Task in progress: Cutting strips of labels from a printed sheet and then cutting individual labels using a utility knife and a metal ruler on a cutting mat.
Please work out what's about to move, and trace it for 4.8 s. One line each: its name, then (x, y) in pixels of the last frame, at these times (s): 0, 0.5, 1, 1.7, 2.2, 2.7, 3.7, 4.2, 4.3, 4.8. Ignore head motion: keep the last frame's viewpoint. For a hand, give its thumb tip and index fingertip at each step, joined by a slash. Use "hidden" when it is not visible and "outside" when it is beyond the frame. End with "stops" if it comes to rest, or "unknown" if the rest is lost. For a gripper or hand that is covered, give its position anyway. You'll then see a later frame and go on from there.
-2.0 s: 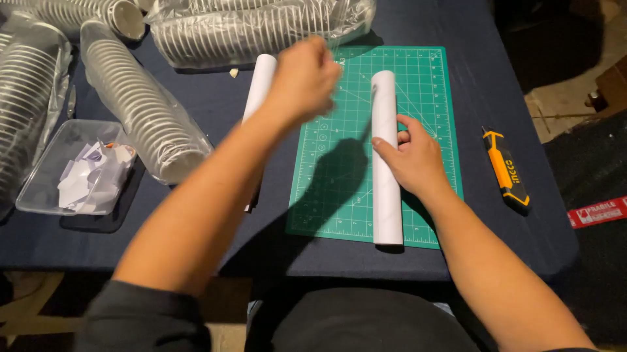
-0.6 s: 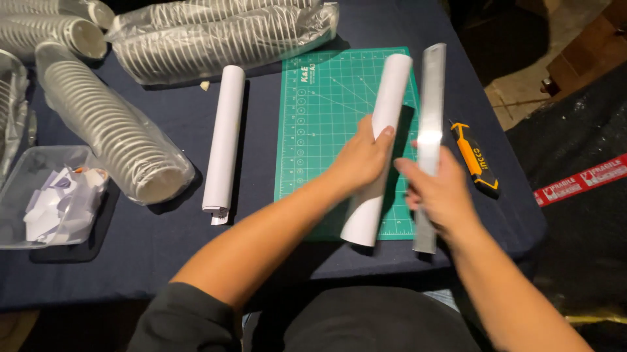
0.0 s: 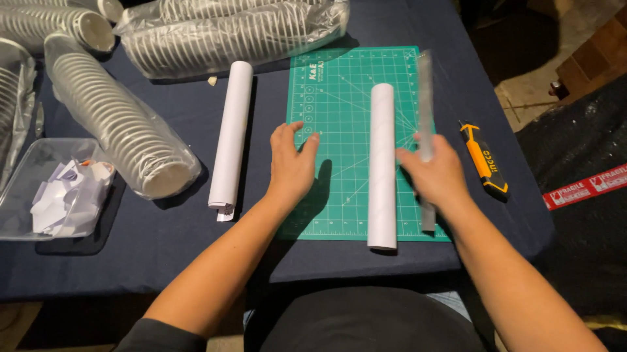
rolled sheet of printed labels: (382, 166) (382, 166) (391, 172) (359, 176) (343, 183) (342, 184) (340, 189) (339, 186) (338, 186) (344, 171)
metal ruler: (426, 143) (455, 141) (421, 160) (417, 150) (405, 143) (371, 161) (369, 175) (368, 172) (368, 172) (365, 165)
left hand: (317, 138)/(303, 126) (283, 137)/(282, 133) (408, 206)/(407, 189) (378, 207)/(372, 188) (377, 168)/(354, 142) (369, 165)/(359, 139) (364, 168)/(339, 138) (371, 172)/(339, 140) (370, 172)/(340, 138) (367, 164)/(342, 134)
right hand: (394, 156)/(413, 144) (441, 153)/(439, 142) (402, 178)/(406, 167) (404, 171)/(404, 154) (395, 165)/(401, 155) (372, 157)/(367, 142) (381, 213)/(387, 199) (393, 234)/(396, 214) (392, 238)/(397, 218) (396, 252)/(396, 227)

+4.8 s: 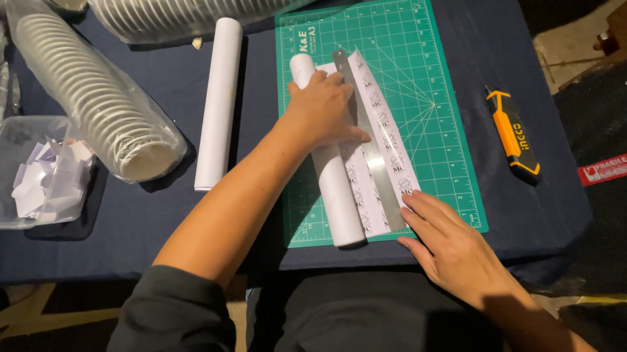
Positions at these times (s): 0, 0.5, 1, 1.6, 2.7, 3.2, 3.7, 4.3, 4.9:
right hand: (401, 240)/(401, 213) (384, 218)/(398, 199) (388, 220)/(398, 210) (390, 221)/(399, 211) (390, 221)/(401, 215) (391, 224)/(408, 224) (393, 223)/(408, 223) (391, 224)/(407, 225) (389, 225)/(404, 227)

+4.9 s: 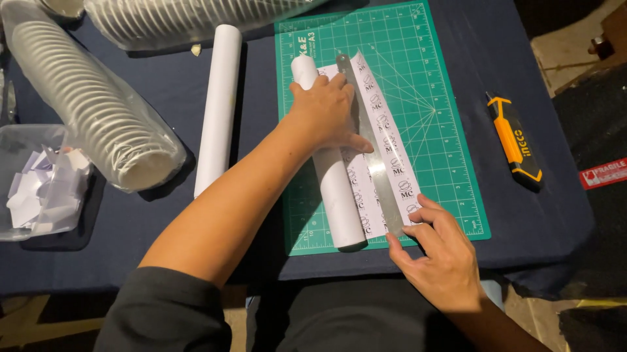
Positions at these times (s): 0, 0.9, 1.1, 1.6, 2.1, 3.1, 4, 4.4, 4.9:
yellow and black utility knife: (514, 142) (514, 142) (514, 142) (503, 105) (413, 96) (373, 87) (362, 87) (364, 93) (368, 109)
left hand: (376, 151)/(345, 99) (376, 157)/(348, 95) (379, 160)/(349, 91) (379, 159)/(351, 93) (374, 155)/(347, 95) (378, 160)/(352, 87) (380, 161)/(360, 86) (379, 161)/(363, 92) (377, 159)/(361, 85)
right hand: (392, 233)/(406, 235) (407, 226)/(413, 223) (498, 158)/(519, 135) (513, 119)/(493, 105) (424, 93)/(417, 104) (369, 83)/(371, 63) (366, 84)/(369, 85) (368, 93)/(371, 92) (372, 108)/(374, 105)

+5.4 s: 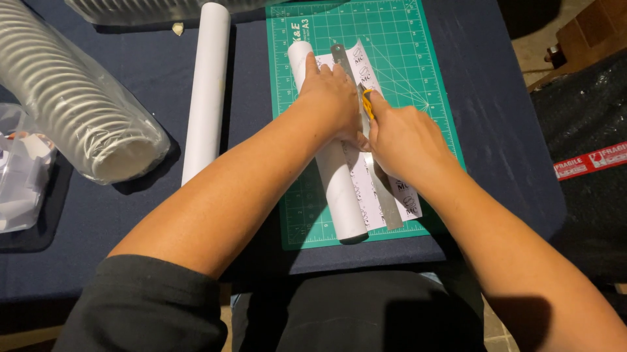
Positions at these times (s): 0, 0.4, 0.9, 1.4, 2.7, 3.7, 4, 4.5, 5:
yellow and black utility knife: (375, 117) (383, 141) (397, 181) (407, 219) (453, 272) (444, 160) (394, 159) (393, 158) (396, 175)
left hand: (370, 147)/(346, 82) (378, 151)/(345, 93) (380, 151)/(344, 95) (381, 154)/(344, 100) (381, 153)/(344, 96) stops
right hand: (377, 123)/(374, 105) (384, 153)/(384, 121) (399, 199)/(396, 156) (410, 244)/(411, 198) (451, 295)/(464, 244) (439, 183)/(446, 160) (402, 180)/(399, 142) (400, 180)/(397, 139) (405, 204)/(398, 158)

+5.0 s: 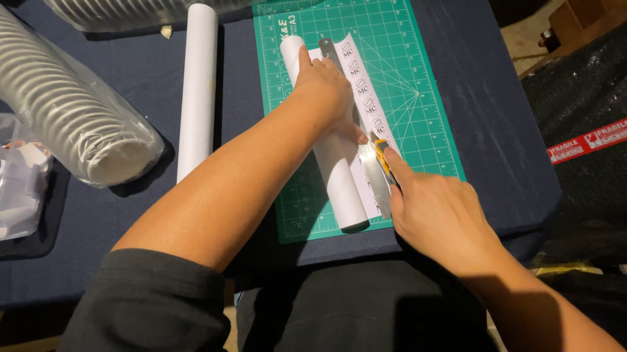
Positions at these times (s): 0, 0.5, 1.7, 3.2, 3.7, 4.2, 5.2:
rolled sheet of printed labels: (329, 137) (328, 137) (349, 123) stops
yellow and black utility knife: (388, 166) (431, 193) (406, 110) (377, 151) (379, 153) (380, 157) (387, 163)
small black knife end cap: hidden hidden hidden (425, 137) (422, 139) (425, 144) (438, 151)
left hand: (375, 143)/(334, 88) (373, 145)/(333, 89) (404, 93)/(400, 107) (387, 153)/(400, 128) (385, 156)/(398, 132) (385, 160)/(396, 138) (390, 174)/(398, 155)
right hand: (398, 194)/(389, 149) (439, 220)/(440, 178) (412, 119)/(396, 126) (439, 132)/(436, 123) (428, 147)/(424, 121) (440, 137)/(419, 133) (443, 151)/(426, 143)

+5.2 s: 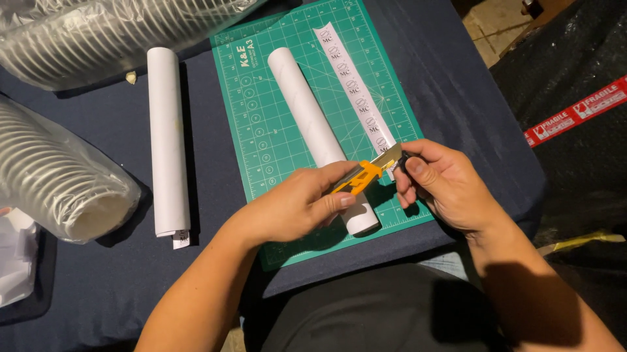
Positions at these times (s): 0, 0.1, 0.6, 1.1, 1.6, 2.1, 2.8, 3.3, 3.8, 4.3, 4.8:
yellow and black utility knife: (353, 184) (353, 184) (353, 187) (353, 186) (353, 188) (353, 191) (356, 198) (356, 198) (354, 197) (358, 198) (338, 158)
small black knife end cap: (406, 161) (407, 162) (408, 166) (407, 164) (405, 167) (402, 167) (404, 174) (403, 177) (403, 178) (405, 177) hidden
left hand: (355, 197)/(365, 172) (357, 198)/(365, 171) (356, 198)/(363, 176) (357, 198)/(362, 175) (357, 200)/(363, 176) (356, 197)/(363, 182) (361, 203)/(365, 194) (361, 204)/(365, 193) (361, 204)/(365, 191) (363, 206)/(369, 190) (340, 160)/(357, 149)
right hand: (410, 161)/(394, 154) (410, 159)/(393, 154) (418, 156)/(391, 158) (415, 157)/(391, 159) (412, 158)/(387, 160) (405, 156)/(390, 175) (407, 160)/(399, 186) (407, 161)/(392, 186) (405, 160)/(390, 186) (411, 157)/(391, 186) (426, 52)/(413, 67)

